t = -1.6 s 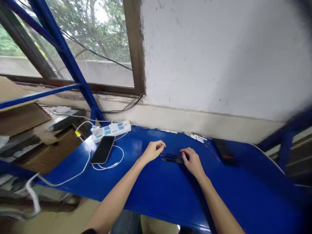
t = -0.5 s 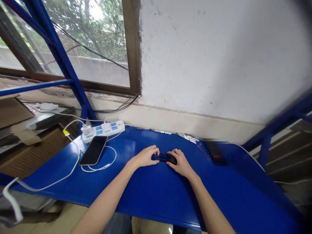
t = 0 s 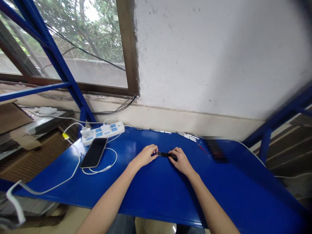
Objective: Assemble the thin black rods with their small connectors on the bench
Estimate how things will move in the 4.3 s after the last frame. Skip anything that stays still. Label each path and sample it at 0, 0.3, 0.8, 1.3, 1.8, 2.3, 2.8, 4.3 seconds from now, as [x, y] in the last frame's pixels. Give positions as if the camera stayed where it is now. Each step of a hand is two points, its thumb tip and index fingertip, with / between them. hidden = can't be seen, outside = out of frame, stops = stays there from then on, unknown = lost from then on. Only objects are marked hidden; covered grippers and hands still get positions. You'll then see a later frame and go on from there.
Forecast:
bunch of thin black rods: [165, 155] [165, 155] [166, 155] [166, 155] [166, 155] [166, 155] [166, 155] [173, 152]
left hand: [157, 155]/[157, 154] [155, 154]/[158, 154] [158, 154]/[158, 154] [158, 156]/[159, 155] [158, 156]/[159, 156] [159, 156]/[160, 157] [157, 155]/[160, 154] [157, 153]/[156, 144]
right hand: [170, 156]/[168, 154] [170, 156]/[168, 154] [170, 157]/[167, 153] [171, 159]/[168, 153] [171, 159]/[168, 151] [171, 158]/[168, 154] [170, 157]/[167, 154] [169, 156]/[172, 146]

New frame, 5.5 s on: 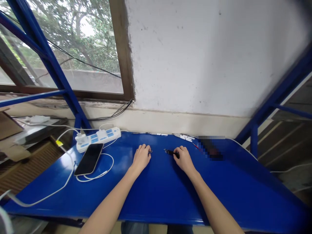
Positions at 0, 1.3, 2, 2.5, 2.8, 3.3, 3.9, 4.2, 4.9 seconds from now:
thin black rod: hidden hidden hidden [169, 150] [171, 149] [167, 148] [166, 153] [164, 157] [164, 159]
left hand: [148, 154]/[150, 152] [149, 154]/[151, 154] [154, 153]/[156, 155] [156, 148]/[157, 151] [157, 144]/[156, 152] [160, 148]/[158, 147] [162, 151]/[161, 152] [161, 151]/[160, 149] [149, 152]/[152, 151]
right hand: [175, 154]/[174, 154] [174, 156]/[172, 155] [173, 158]/[172, 157] [170, 152]/[171, 155] [173, 149]/[172, 152] [174, 148]/[170, 147] [168, 154]/[165, 152] [167, 159]/[164, 159] [168, 161]/[164, 161]

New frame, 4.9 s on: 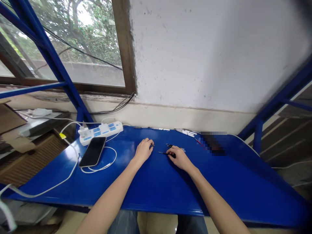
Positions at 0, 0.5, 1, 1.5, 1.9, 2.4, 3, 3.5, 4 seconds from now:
right hand: [170, 155]/[166, 155] [175, 149]/[171, 148] [177, 149]/[174, 148] [177, 149]/[174, 149] [175, 149]/[173, 148] [177, 148]/[174, 147] [177, 148]/[173, 147] [180, 146]/[178, 141] [180, 147]/[178, 146]

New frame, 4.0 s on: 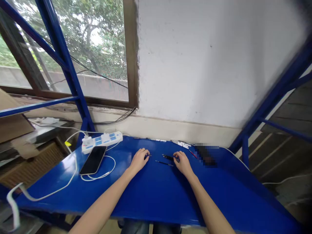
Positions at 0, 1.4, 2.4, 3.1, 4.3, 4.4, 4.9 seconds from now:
left hand: [148, 156]/[150, 156] [149, 158]/[151, 156] [151, 157]/[151, 159] [152, 157]/[153, 159] [152, 154]/[152, 154] [153, 153]/[153, 153] [153, 149]/[152, 155]

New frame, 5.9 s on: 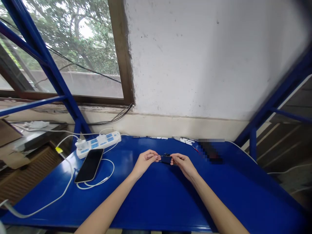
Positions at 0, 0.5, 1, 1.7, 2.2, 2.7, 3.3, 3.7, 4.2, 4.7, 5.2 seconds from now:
thin black rod: [166, 157] [164, 163] [165, 162] [165, 163] [166, 164] stops
left hand: [159, 156]/[157, 155] [161, 161]/[161, 163] [154, 156]/[156, 159] [150, 156]/[152, 158] [149, 155]/[151, 157] [150, 156]/[152, 156] [149, 158]/[153, 156] [149, 158]/[153, 156] [152, 158]/[153, 160] [157, 158]/[157, 157] [159, 160]/[159, 160]
right hand: [173, 156]/[170, 157] [169, 164]/[166, 166] [171, 166]/[169, 167] [172, 166]/[168, 167] [171, 164]/[169, 165] [178, 160]/[175, 161] [180, 159]/[176, 158] [180, 160]/[177, 159] [178, 161]/[177, 162] [175, 160]/[175, 162] [172, 162]/[172, 165]

